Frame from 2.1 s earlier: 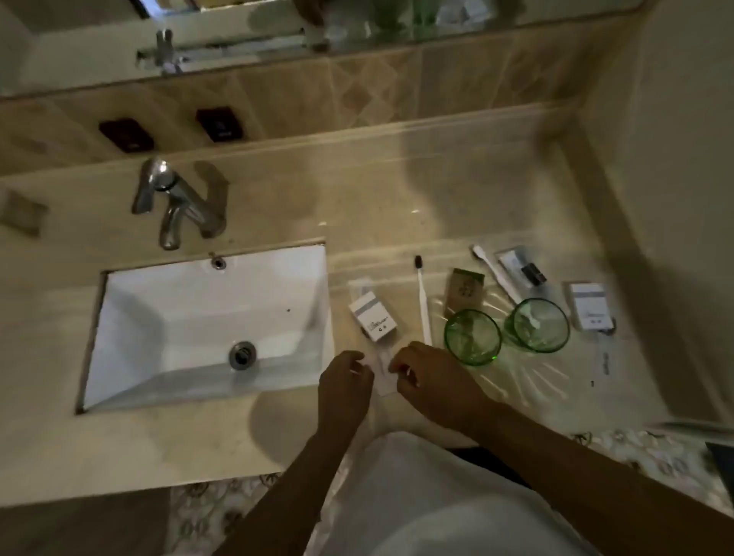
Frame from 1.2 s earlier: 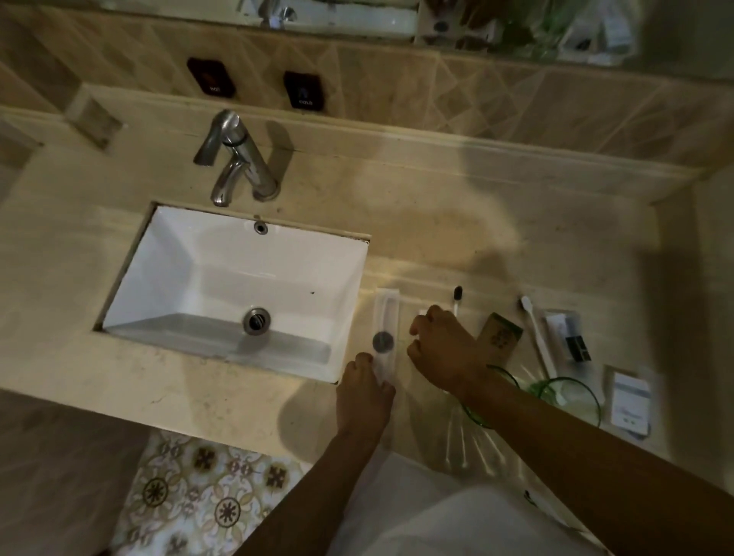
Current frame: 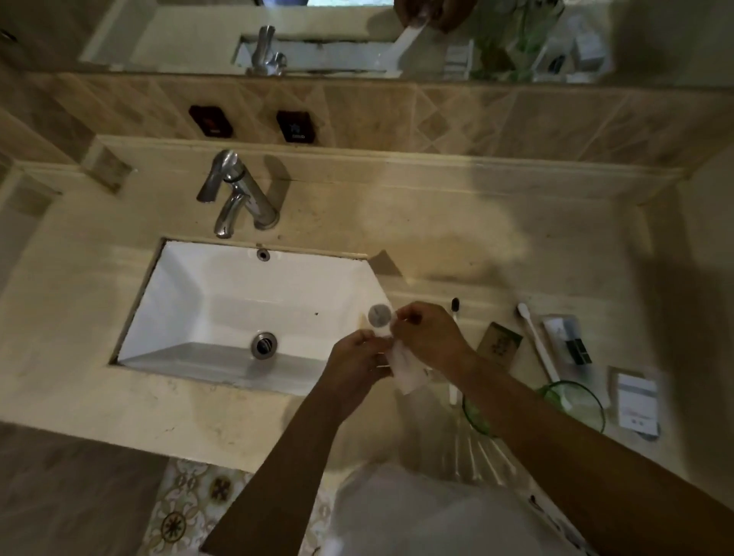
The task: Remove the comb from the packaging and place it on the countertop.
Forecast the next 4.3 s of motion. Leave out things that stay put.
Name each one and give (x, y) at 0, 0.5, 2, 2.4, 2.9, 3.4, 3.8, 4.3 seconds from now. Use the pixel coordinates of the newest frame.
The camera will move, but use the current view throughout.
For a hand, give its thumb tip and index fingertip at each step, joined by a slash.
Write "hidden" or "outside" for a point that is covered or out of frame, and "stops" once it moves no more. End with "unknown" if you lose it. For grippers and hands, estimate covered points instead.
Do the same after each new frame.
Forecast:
long translucent comb packet with round label: (385, 324) (555, 265) (630, 260) (636, 260) stops
long translucent comb packet with round label: (647, 441) (647, 441) hidden hidden hidden (664, 434) (655, 429) (675, 321)
small white box with grey stripe: (637, 402) (637, 402) (637, 402) (637, 402) (637, 402) (647, 414) (614, 383) (596, 371)
left hand: (395, 342)/(396, 338) (561, 282)/(556, 278) (617, 263)/(633, 236) (625, 265)/(638, 238) (651, 350)/(647, 350) (648, 400)/(655, 392) (588, 363)/(592, 360) (664, 291)/(632, 292)
right hand: (398, 318)/(395, 319) (576, 278)/(567, 282) (607, 292)/(625, 276) (615, 300)/(624, 287) (667, 410)/(666, 400) (649, 460)/(668, 444) (631, 444)/(654, 436) (674, 329)/(675, 331)

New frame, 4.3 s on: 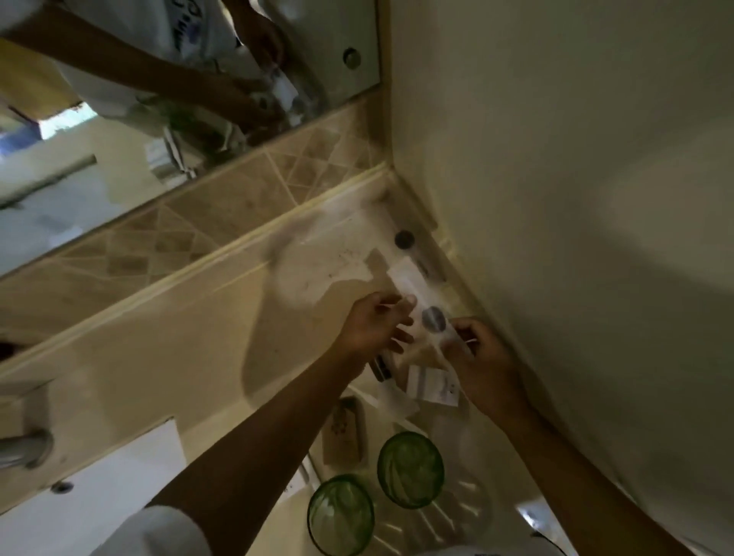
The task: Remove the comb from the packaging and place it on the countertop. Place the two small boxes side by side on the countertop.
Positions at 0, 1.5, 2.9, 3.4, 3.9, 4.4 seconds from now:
long translucent comb packet with round label: (437, 326) (376, 261) stops
small white box with grey stripe: (294, 483) (294, 483) (294, 483) (294, 483) (278, 474) (290, 358)
left hand: (417, 299)/(407, 303) (367, 272)/(369, 247) (282, 425)/(285, 411) (248, 517)/(240, 502) (265, 504)/(256, 478) (290, 390)/(280, 367)
right hand: (441, 332)/(443, 333) (392, 304)/(396, 287) (425, 388)/(413, 377) (289, 460)/(281, 450) (278, 475)/(296, 457) (309, 363)/(304, 342)

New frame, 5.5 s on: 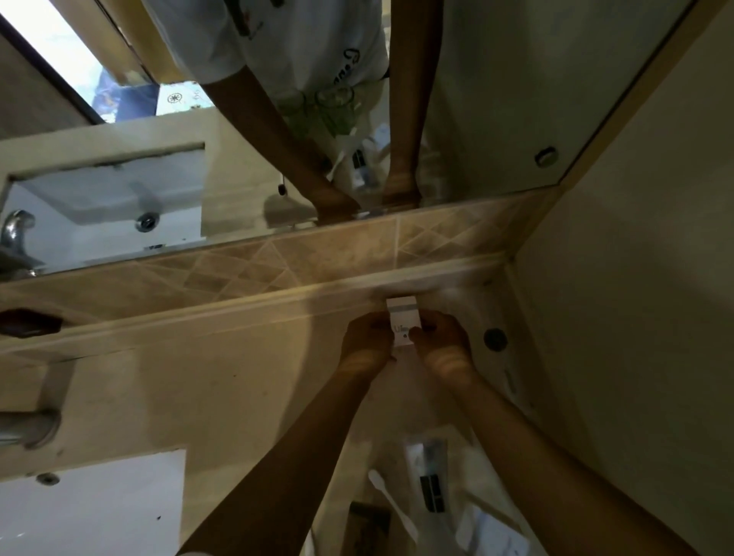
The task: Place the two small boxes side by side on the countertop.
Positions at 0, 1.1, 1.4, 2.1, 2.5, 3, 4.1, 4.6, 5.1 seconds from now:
small white box with grey stripe: (493, 534) (492, 538) (501, 529) (394, 403) (372, 376) (368, 369) (372, 321) (372, 327) (372, 333)
brown soap box with green edge: (367, 528) (367, 528) (367, 528) (367, 528) (367, 528) (367, 528) (367, 528) (367, 528) (361, 552)
left hand: (389, 329)/(395, 318) (453, 508)/(459, 515) (460, 515)/(467, 523) (375, 407)/(360, 390) (357, 386)/(354, 372) (361, 391)/(349, 364) (373, 350)/(371, 322) (375, 367)/(365, 324) (366, 523)/(345, 499)
right hand: (412, 326)/(413, 314) outside/(498, 511) outside/(511, 503) (372, 422)/(406, 382) (375, 401)/(384, 362) (388, 386)/(396, 352) (403, 342)/(397, 324) (405, 361)/(407, 324) (368, 510)/(366, 488)

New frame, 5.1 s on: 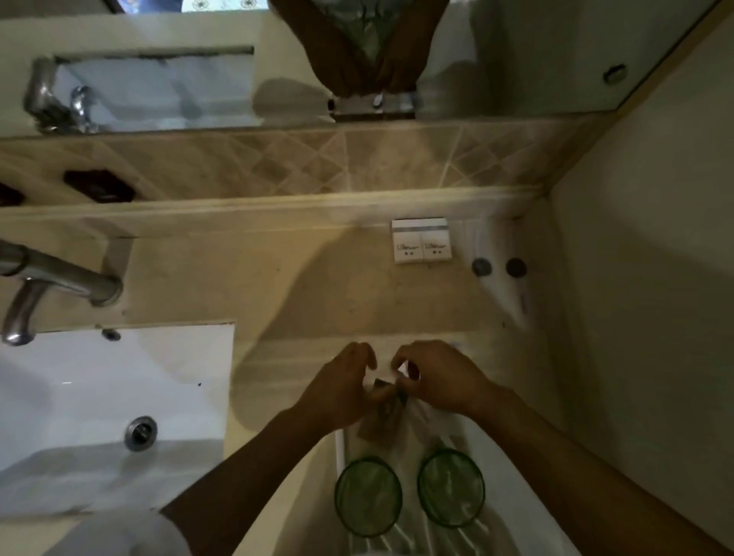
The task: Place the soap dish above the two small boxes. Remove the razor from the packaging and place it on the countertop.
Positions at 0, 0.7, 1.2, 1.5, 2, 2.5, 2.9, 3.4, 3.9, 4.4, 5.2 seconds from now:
brown soap box with green edge: (382, 413) (384, 394) (390, 310) (408, 252) (419, 231) stops
razor in translucent packet with black label: (448, 374) (448, 374) (448, 374) (448, 374) (448, 374) (448, 374) (448, 374) (448, 374) (448, 374) (448, 374) (440, 347)
left hand: (391, 389)/(374, 370) (370, 404)/(372, 385) (373, 318)/(364, 302) (383, 255)/(383, 246) (398, 231)/(396, 225) (381, 236)/(383, 228) (402, 349)/(408, 343) (353, 401)/(358, 392) (318, 457)/(325, 453) (392, 400)/(397, 394) (431, 367)/(420, 343)
right hand: (394, 379)/(392, 365) (392, 383)/(392, 377) (407, 292)/(413, 289) (431, 246)/(434, 244) (444, 231)/(443, 227) (459, 245)/(457, 236) (442, 352)/(456, 333) (455, 393)/(463, 371) (453, 431)/(449, 422) (472, 416)/(478, 415) (452, 352)/(470, 328)

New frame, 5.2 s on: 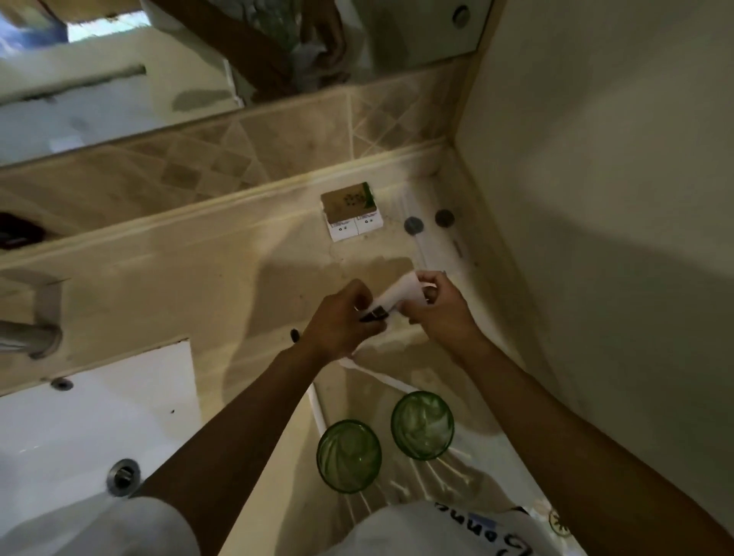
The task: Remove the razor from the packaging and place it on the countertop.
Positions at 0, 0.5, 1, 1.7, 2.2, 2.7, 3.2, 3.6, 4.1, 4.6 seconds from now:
razor in translucent packet with black label: (387, 304) (314, 314) (297, 290) (304, 247) (308, 252) (304, 275) (311, 259) (305, 247) (304, 238) (306, 234)
left hand: (385, 326)/(370, 306) (313, 314)/(313, 313) (290, 286)/(300, 287) (286, 265)/(283, 264) (270, 249)/(278, 249) (291, 250)/(291, 252) (299, 251)/(298, 249) (312, 274)/(308, 251) (313, 267)/(298, 237) (301, 280)/(289, 257)
right hand: (398, 305)/(410, 279) (313, 284)/(318, 271) (298, 289)/(298, 292) (297, 253)/(305, 242) (295, 251)/(298, 244) (316, 251)/(304, 241) (309, 261)/(324, 252) (314, 265)/(313, 246) (311, 254)/(308, 237) (312, 263)/(310, 248)

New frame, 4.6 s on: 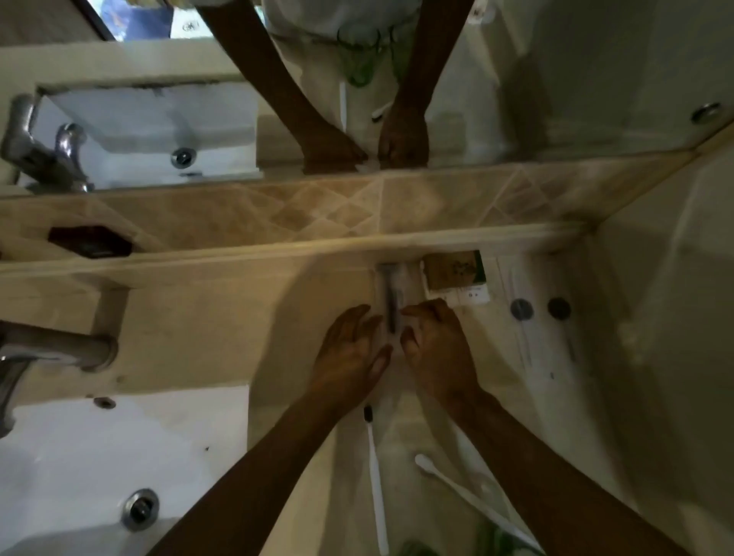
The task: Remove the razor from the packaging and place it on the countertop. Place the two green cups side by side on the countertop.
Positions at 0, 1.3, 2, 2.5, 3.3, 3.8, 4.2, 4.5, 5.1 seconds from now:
green translucent cup: (415, 549) (411, 515) (344, 319) (341, 283) (334, 274) stops
green translucent cup: (505, 541) (505, 541) (505, 541) (505, 541) (505, 541) (505, 541) outside outside (368, 503)
left hand: (388, 347)/(376, 314) outside (318, 361)/(305, 330) (316, 312)/(306, 292) (320, 314)/(305, 283) (346, 418)/(352, 404) (439, 548)/(457, 527) outside/(477, 551) (328, 540)/(321, 509)
right hand: (405, 331)/(404, 312) outside (360, 321)/(362, 341) (356, 282)/(358, 297) (356, 282)/(355, 286) (473, 382)/(465, 382) (566, 521)/(541, 526) outside/(528, 553) (383, 552)/(387, 504)

